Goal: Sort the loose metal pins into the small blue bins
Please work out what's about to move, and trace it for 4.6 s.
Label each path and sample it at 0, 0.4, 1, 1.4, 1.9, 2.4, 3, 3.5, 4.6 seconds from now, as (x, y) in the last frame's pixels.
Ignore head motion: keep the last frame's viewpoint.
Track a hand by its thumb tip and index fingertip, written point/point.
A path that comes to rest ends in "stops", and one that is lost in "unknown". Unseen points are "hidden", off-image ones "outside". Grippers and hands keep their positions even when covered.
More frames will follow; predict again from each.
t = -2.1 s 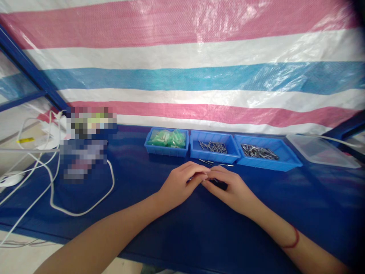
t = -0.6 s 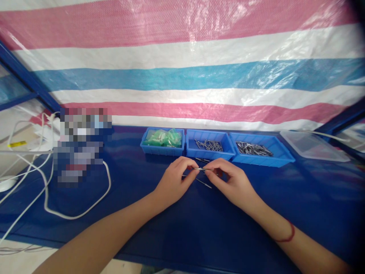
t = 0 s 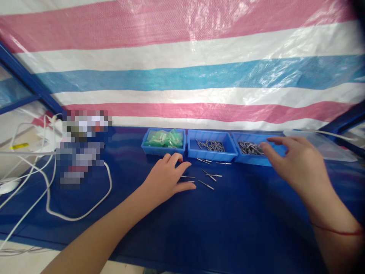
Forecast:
thin metal pin: (188, 177) (189, 177) (201, 179) (201, 178) (200, 177) (201, 174) (201, 173) (202, 173) hidden
left hand: (194, 186)/(190, 165) (188, 181)/(189, 177) (196, 180)/(195, 178) (197, 180)/(195, 179) (195, 177)/(196, 177) (198, 176)/(200, 174) (202, 178)/(201, 168) (203, 177)/(204, 176) (199, 183)/(199, 177)
right hand: (262, 145)/(263, 142) (220, 192)/(213, 170) (212, 183)/(207, 183) (210, 182)/(207, 180) (208, 183)/(203, 180) (205, 176)/(203, 180) (204, 181)/(202, 185) (204, 181)/(201, 186) (265, 143)/(263, 141)

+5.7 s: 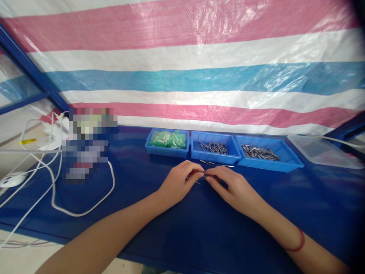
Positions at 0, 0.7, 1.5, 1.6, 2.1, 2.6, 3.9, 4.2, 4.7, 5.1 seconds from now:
thin metal pin: (206, 177) (206, 177) (206, 177) (206, 177) (206, 177) (206, 177) hidden (204, 172) (206, 173) (204, 169)
left hand: (202, 174)/(204, 174) (202, 173)/(203, 172) (206, 176)/(205, 177) (206, 176)/(206, 177) (204, 175)/(206, 175) (201, 181)/(199, 173) (203, 176)/(201, 177) (202, 175)/(202, 177) (207, 180)/(206, 182) (203, 173)/(201, 174)
right hand: (209, 180)/(204, 178) (208, 178)/(207, 183) (206, 180)/(205, 185) (206, 180)/(205, 185) (212, 174)/(211, 176) (284, 145)/(283, 146) (205, 179)/(202, 181) (209, 176)/(206, 178) (211, 174)/(211, 177) (214, 171)/(212, 174)

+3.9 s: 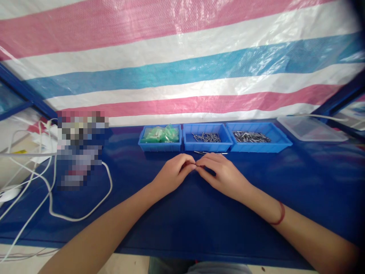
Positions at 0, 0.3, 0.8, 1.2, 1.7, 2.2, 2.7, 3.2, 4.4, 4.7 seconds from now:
thin metal pin: hidden (197, 163) (198, 163) (196, 160) (249, 117) hidden hidden hidden hidden hidden
thin metal pin: (206, 172) (206, 172) (206, 172) (206, 172) (206, 172) (206, 172) (206, 172) (206, 172) (206, 172) (209, 182)
left hand: (196, 167)/(194, 168) (195, 165)/(196, 168) (200, 170)/(199, 172) (196, 164)/(194, 165) (201, 174)/(206, 166) (198, 171)/(198, 171) (201, 170)/(203, 171) (204, 172)/(203, 173) (204, 181)/(210, 174) (203, 177)/(203, 178)
right hand: (198, 169)/(196, 171) (201, 166)/(199, 168) (203, 163)/(203, 167) (206, 160)/(204, 163) (254, 128)/(250, 129) (205, 176)/(203, 174) (206, 173)/(200, 173) (210, 167)/(211, 171) (260, 126)/(259, 125) (235, 142)/(231, 143)

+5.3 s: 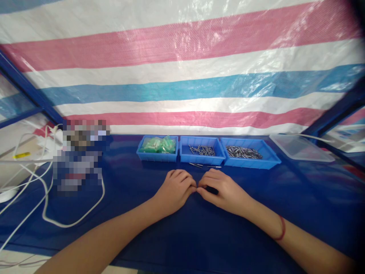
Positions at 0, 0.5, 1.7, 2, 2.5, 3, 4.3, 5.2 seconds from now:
thin metal pin: (200, 186) (199, 179) (202, 178) (214, 160) hidden hidden hidden hidden
thin metal pin: (196, 165) (196, 165) (196, 165) (196, 165) (196, 165) (196, 165) (198, 170) (200, 175)
thin metal pin: hidden hidden hidden hidden (201, 165) (201, 165) (200, 169) (200, 184)
left hand: (195, 188)/(195, 189) (194, 182)/(195, 183) (195, 180)/(198, 178) (195, 182)/(199, 178) (193, 184)/(198, 184) (193, 186)/(197, 186) (191, 180)/(199, 172) (197, 188)/(200, 176)
right hand: (198, 190)/(201, 192) (201, 182)/(199, 182) (202, 181)/(201, 181) (223, 162)/(221, 162) (245, 146)/(245, 145) (210, 173)/(208, 175) (205, 173)/(203, 170) (203, 180)/(202, 170)

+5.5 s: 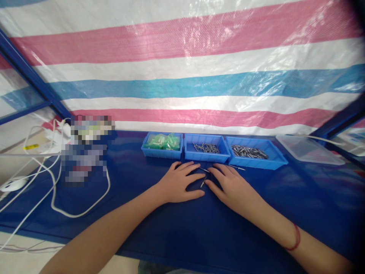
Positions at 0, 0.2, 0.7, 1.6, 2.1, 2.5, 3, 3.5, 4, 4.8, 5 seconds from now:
thin metal pin: (205, 170) (203, 174) (200, 178) (204, 174) (202, 172) hidden hidden hidden hidden hidden hidden
thin metal pin: (202, 183) (203, 183) (200, 180) (204, 178) (202, 179) (202, 179) (203, 176) (203, 172) (204, 174) (201, 171) (225, 150)
left hand: (204, 195)/(207, 177) (202, 190)/(204, 179) (197, 179)/(197, 180) (202, 180)/(202, 180) (200, 177)/(200, 173) (206, 196)/(214, 184) (200, 181)/(206, 181) (200, 174)/(204, 165) (204, 180)/(206, 177) (200, 175)/(198, 167) (199, 176)/(197, 161)
right hand: (208, 181)/(206, 171) (209, 181)/(204, 175) (208, 180)/(205, 183) (207, 175)/(206, 179) (210, 174)/(208, 177) (254, 145)/(258, 149) (217, 170)/(219, 177) (206, 178)/(202, 178) (207, 174)/(207, 176) (209, 174)/(207, 177) (232, 156)/(229, 158)

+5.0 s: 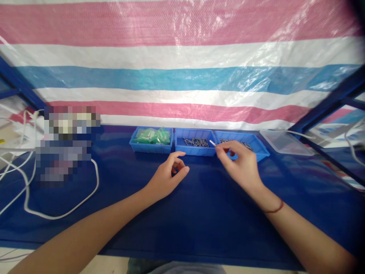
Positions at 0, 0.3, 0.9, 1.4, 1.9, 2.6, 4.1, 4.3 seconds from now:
thin metal pin: (226, 159) (226, 159) hidden hidden hidden hidden (194, 167) (204, 153)
left hand: (188, 170)/(187, 155) (187, 171)/(188, 158) (186, 175)/(191, 169) (186, 177)/(191, 174) (188, 178)/(192, 178) (190, 180)/(193, 180) (190, 171)/(191, 172) (190, 171)/(191, 170)
right hand: (220, 149)/(218, 152) (238, 139)/(239, 140) (219, 167)/(220, 163) (221, 167)/(222, 169) (222, 171)/(226, 173) (216, 176)/(219, 180) (197, 171)/(194, 172) (213, 156)/(210, 160)

